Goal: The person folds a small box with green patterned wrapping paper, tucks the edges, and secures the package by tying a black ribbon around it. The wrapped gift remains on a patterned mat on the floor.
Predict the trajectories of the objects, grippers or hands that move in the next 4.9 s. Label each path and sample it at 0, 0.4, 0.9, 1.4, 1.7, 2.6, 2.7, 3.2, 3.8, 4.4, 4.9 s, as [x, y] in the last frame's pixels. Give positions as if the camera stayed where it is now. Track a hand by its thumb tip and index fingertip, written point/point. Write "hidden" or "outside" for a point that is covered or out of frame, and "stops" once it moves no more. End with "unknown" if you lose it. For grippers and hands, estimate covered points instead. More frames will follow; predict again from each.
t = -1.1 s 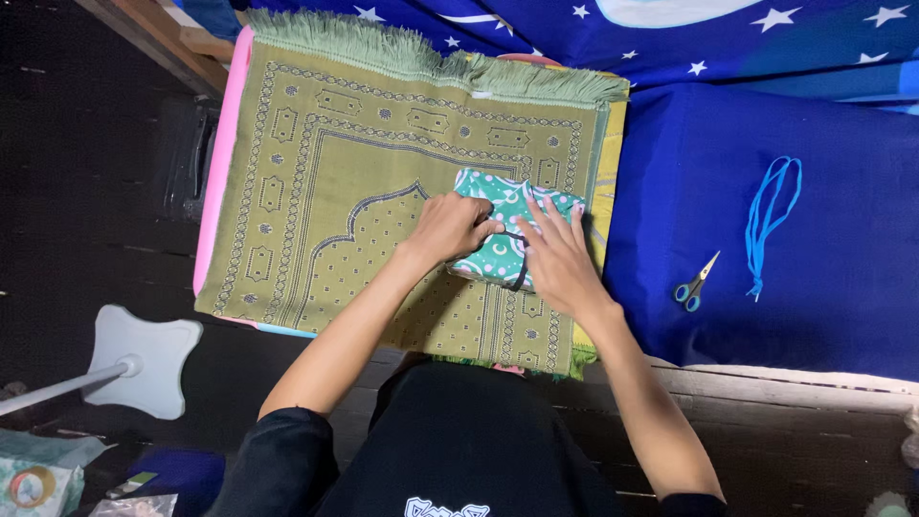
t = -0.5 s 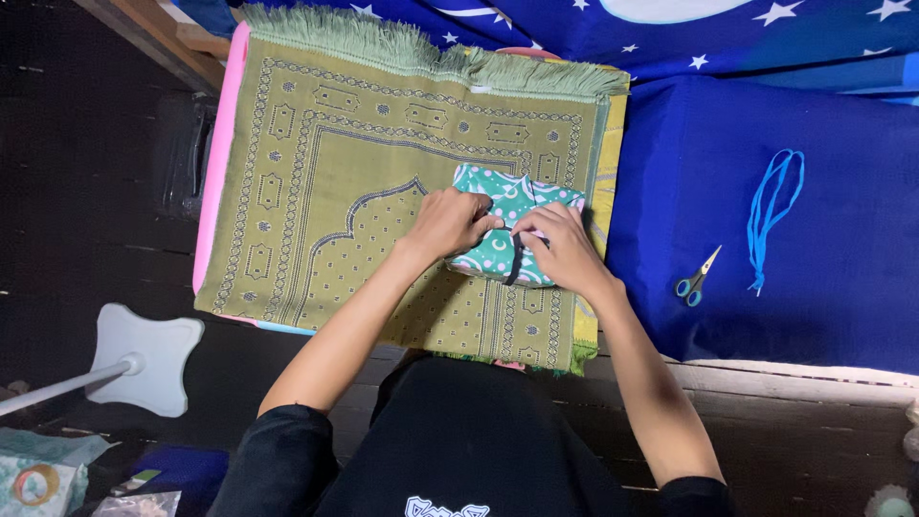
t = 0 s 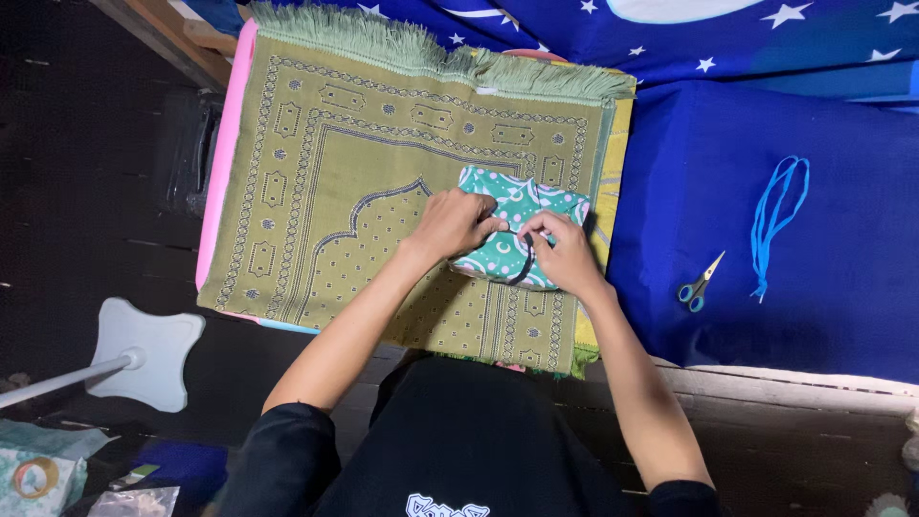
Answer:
black ribbon: [526, 250] [520, 256] [516, 252] [506, 247] [502, 249] [511, 243] [509, 243] [513, 242] [508, 239] [499, 240] [501, 237]
left hand: [507, 228]/[485, 221] [511, 213]/[482, 226] [497, 240]/[506, 213] [510, 247]/[511, 242] [506, 246]/[506, 244] [506, 223]/[508, 211] [507, 224]/[508, 214] [503, 233]/[505, 231] [498, 230]/[500, 230] [478, 238]/[489, 212] [487, 224]/[484, 214]
right hand: [531, 234]/[525, 233] [525, 245]/[523, 244] [522, 242]/[519, 239] [518, 245]/[514, 218] [522, 236]/[515, 220] [516, 245]/[525, 238] [516, 244]/[524, 237] [520, 240]/[524, 232] [517, 240]/[520, 234] [530, 250]/[534, 241] [524, 239]/[528, 229]

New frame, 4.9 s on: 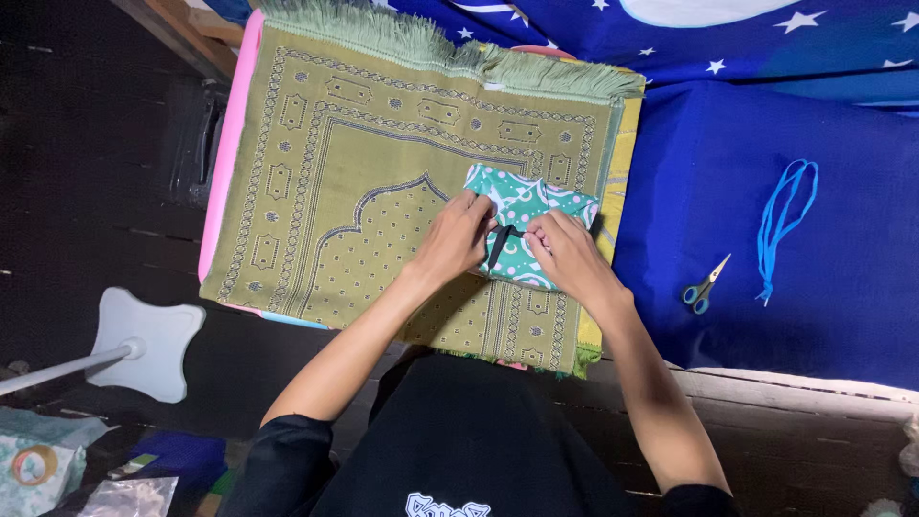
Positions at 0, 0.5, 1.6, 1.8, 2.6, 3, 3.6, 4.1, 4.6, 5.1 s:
left hand: [490, 222]/[488, 212] [493, 223]/[491, 209] [490, 224]/[490, 210] [491, 223]/[490, 211] [470, 240]/[485, 227] [476, 238]/[484, 223] [503, 222]/[503, 211] [501, 219]/[497, 209] [502, 233]/[503, 218] [492, 244]/[500, 223]
right hand: [527, 238]/[532, 228] [528, 239]/[534, 234] [535, 244]/[546, 239] [543, 248]/[554, 242] [499, 250]/[501, 224] [510, 231]/[507, 223] [513, 239]/[519, 235] [511, 237]/[517, 230] stops

